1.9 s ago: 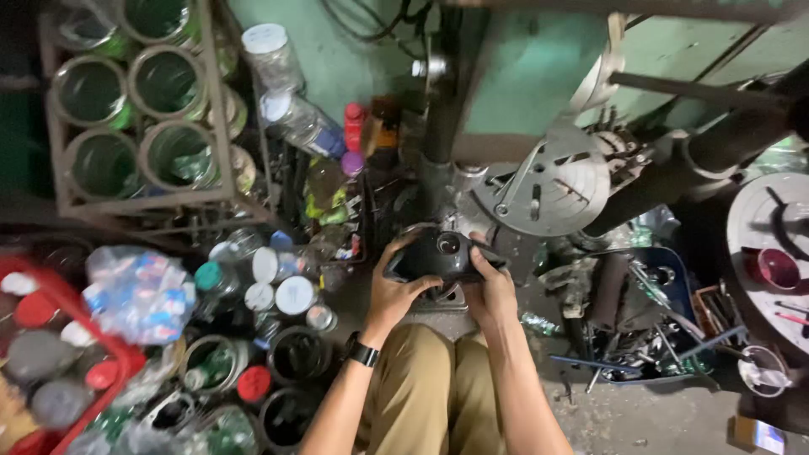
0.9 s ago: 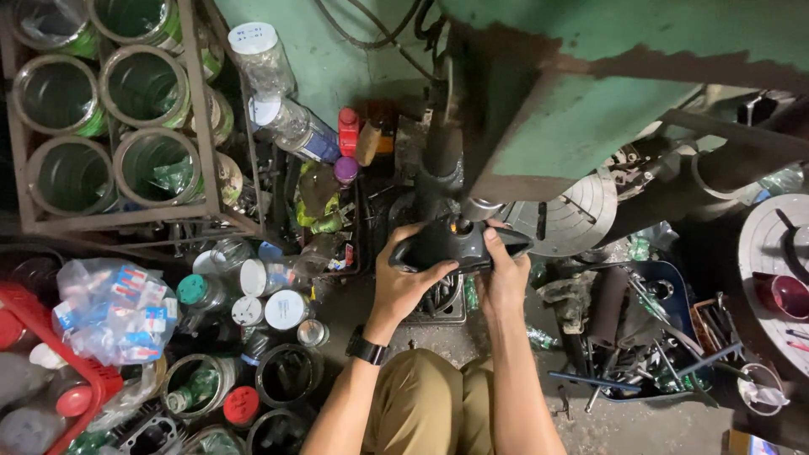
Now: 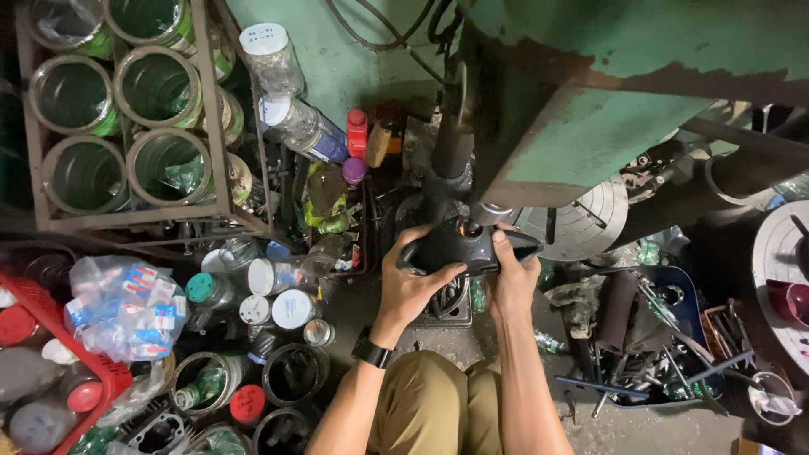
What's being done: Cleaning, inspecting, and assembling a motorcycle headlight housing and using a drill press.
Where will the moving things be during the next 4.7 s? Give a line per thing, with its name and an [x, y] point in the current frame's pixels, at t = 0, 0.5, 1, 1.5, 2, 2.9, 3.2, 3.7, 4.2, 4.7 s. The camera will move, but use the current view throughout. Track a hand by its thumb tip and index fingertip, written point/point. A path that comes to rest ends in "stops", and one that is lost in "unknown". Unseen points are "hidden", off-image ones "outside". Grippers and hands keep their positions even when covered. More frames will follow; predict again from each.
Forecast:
dark gray headlight housing: [464, 248] [466, 248] [466, 246] [464, 246] [467, 246] [467, 246] [466, 246] [456, 248] [373, 323] [354, 351]
left hand: [462, 267]/[436, 230] [464, 268]/[439, 232] [464, 267]/[439, 231] [462, 265]/[437, 228] [464, 266]/[438, 231] [464, 266]/[438, 229] [464, 266]/[437, 230] [456, 265]/[430, 236] [373, 368]/[328, 313] [357, 408]/[299, 354]
right hand: [500, 236]/[502, 227] [503, 236]/[502, 227] [503, 236]/[504, 227] [501, 233]/[502, 224] [504, 233]/[504, 225] [506, 237]/[507, 226] [504, 234]/[504, 225] [489, 234]/[485, 231] [421, 317]/[410, 278] [402, 342]/[384, 296]

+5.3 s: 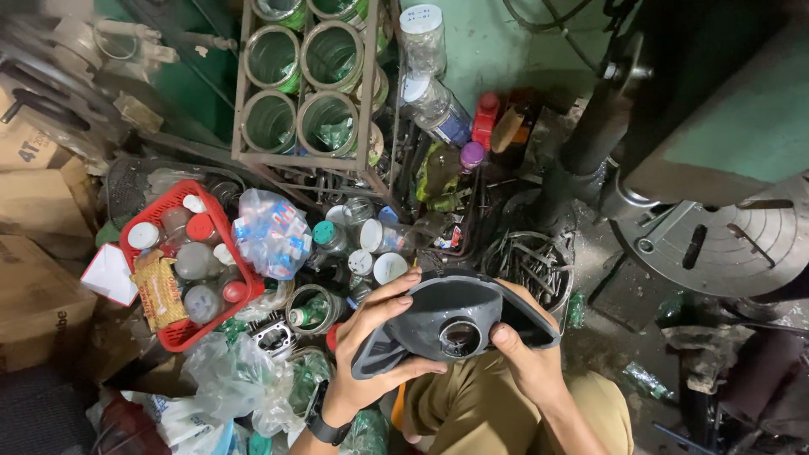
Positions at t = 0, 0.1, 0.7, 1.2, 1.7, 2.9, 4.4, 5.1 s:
dark gray headlight housing: [451, 320] [452, 320] [467, 337] [525, 256] [563, 241] [571, 244] [573, 247] [579, 246]
left hand: [443, 370]/[408, 299] [445, 371]/[410, 301] [453, 384]/[450, 313] [521, 277]/[506, 226] [562, 249]/[558, 212] [575, 244]/[569, 209] [576, 246]/[569, 210] [581, 245]/[575, 212]
right hand: [494, 329]/[489, 286] [494, 329]/[489, 286] [535, 340]/[499, 285] [539, 277]/[546, 247] [575, 256]/[588, 235] [592, 254]/[608, 232] [592, 256]/[605, 234] [598, 257]/[614, 236]

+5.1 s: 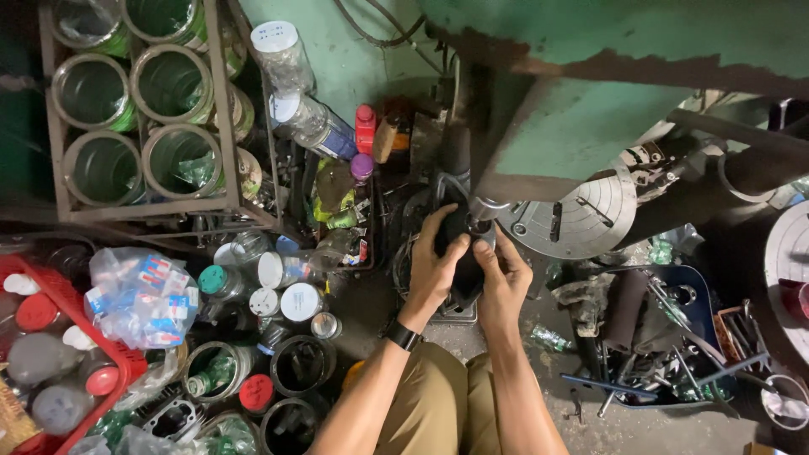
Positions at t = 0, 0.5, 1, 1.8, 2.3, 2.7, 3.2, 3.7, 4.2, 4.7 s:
dark gray headlight housing: [463, 239] [462, 234] [459, 235] [458, 237] [423, 277] [412, 266] [438, 247] [471, 234] stops
left hand: [464, 238]/[454, 208] [467, 235]/[455, 204] [463, 239]/[451, 209] [460, 239]/[446, 208] [414, 293]/[421, 248] [382, 286]/[380, 245] [444, 272]/[427, 224] [465, 260]/[452, 206] stops
right hand: [480, 246]/[490, 224] [482, 244]/[489, 223] [477, 245]/[484, 223] [476, 243]/[480, 223] [460, 269]/[443, 266] [444, 275]/[438, 273] [466, 264]/[456, 256] [495, 249]/[480, 239] stops

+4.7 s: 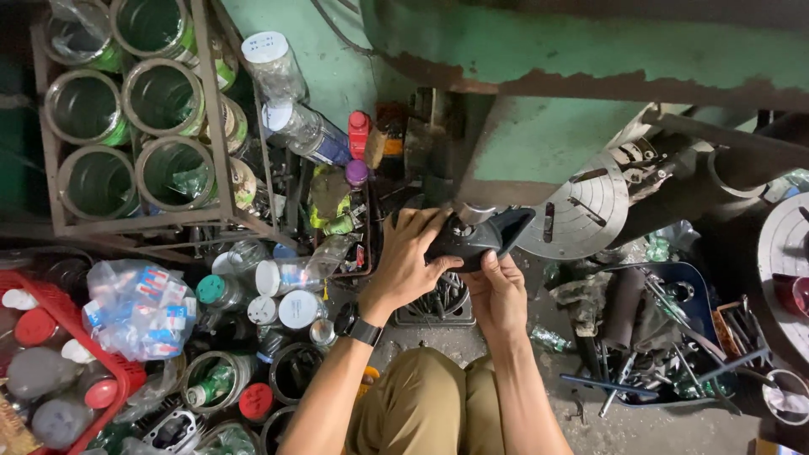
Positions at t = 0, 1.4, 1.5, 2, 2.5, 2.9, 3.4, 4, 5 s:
dark gray headlight housing: [468, 238] [469, 239] [468, 238] [462, 242] [397, 261] [328, 332] [330, 351] [340, 357] [441, 254]
left hand: [463, 264]/[447, 208] [466, 263]/[450, 211] [465, 264]/[448, 212] [459, 266]/[441, 215] [403, 293]/[377, 248] [302, 397]/[278, 346] [299, 436]/[274, 383] [310, 429]/[295, 379] [401, 248]/[429, 246]
right hand: [491, 252]/[477, 241] [494, 254]/[480, 242] [492, 253]/[477, 242] [485, 253]/[470, 240] [440, 281]/[424, 275] [394, 349]/[383, 337] [408, 348]/[405, 336] [413, 359]/[402, 307] [474, 269]/[479, 248]

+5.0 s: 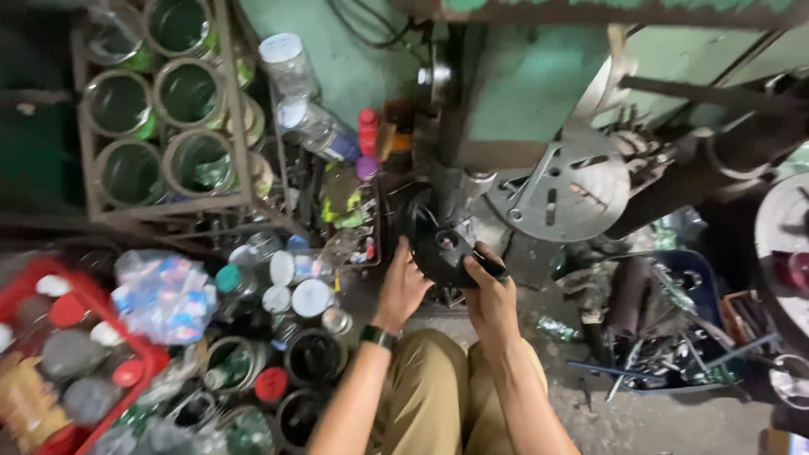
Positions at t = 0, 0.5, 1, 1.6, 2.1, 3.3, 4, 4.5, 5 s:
dark gray headlight housing: [440, 248] [465, 232] [465, 235] [464, 235] [462, 236] [465, 237] [466, 235] [461, 234] [274, 254]
left hand: [402, 242]/[430, 240] [429, 209]/[455, 207] [431, 213]/[455, 210] [430, 213]/[452, 208] [428, 214]/[450, 210] [433, 211]/[455, 208] [432, 211]/[456, 206] [427, 212]/[449, 208] [333, 259]/[307, 232]
right hand: [471, 261]/[477, 242] [474, 244]/[488, 225] [477, 247]/[490, 227] [475, 245]/[487, 228] [473, 245]/[484, 231] [476, 244]/[488, 230] [476, 244]/[489, 229] [474, 243]/[485, 227] [462, 296]/[464, 270]

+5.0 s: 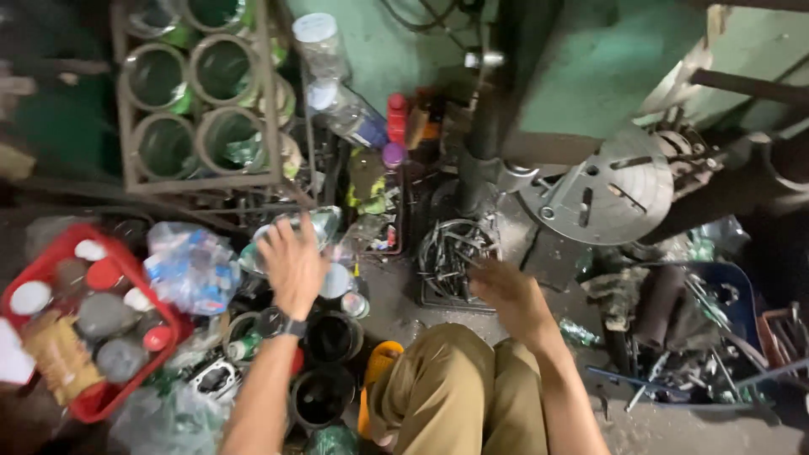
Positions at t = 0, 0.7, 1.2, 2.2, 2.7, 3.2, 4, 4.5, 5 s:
dark gray headlight housing: [291, 238] [243, 403] [241, 384] [240, 400] [291, 375] [333, 391] [350, 413] [364, 437] [396, 436]
left hand: [348, 245]/[324, 217] [172, 411]/[248, 339] [206, 387]/[221, 337] [159, 417]/[237, 348] [212, 374]/[281, 329] [260, 381]/[325, 342] [288, 407]/[344, 363] [309, 429]/[358, 374] [358, 437]/[394, 384]
right hand: [475, 287]/[478, 262] [330, 440]/[317, 430] [315, 422]/[266, 392] [347, 362]/[342, 352] unknown

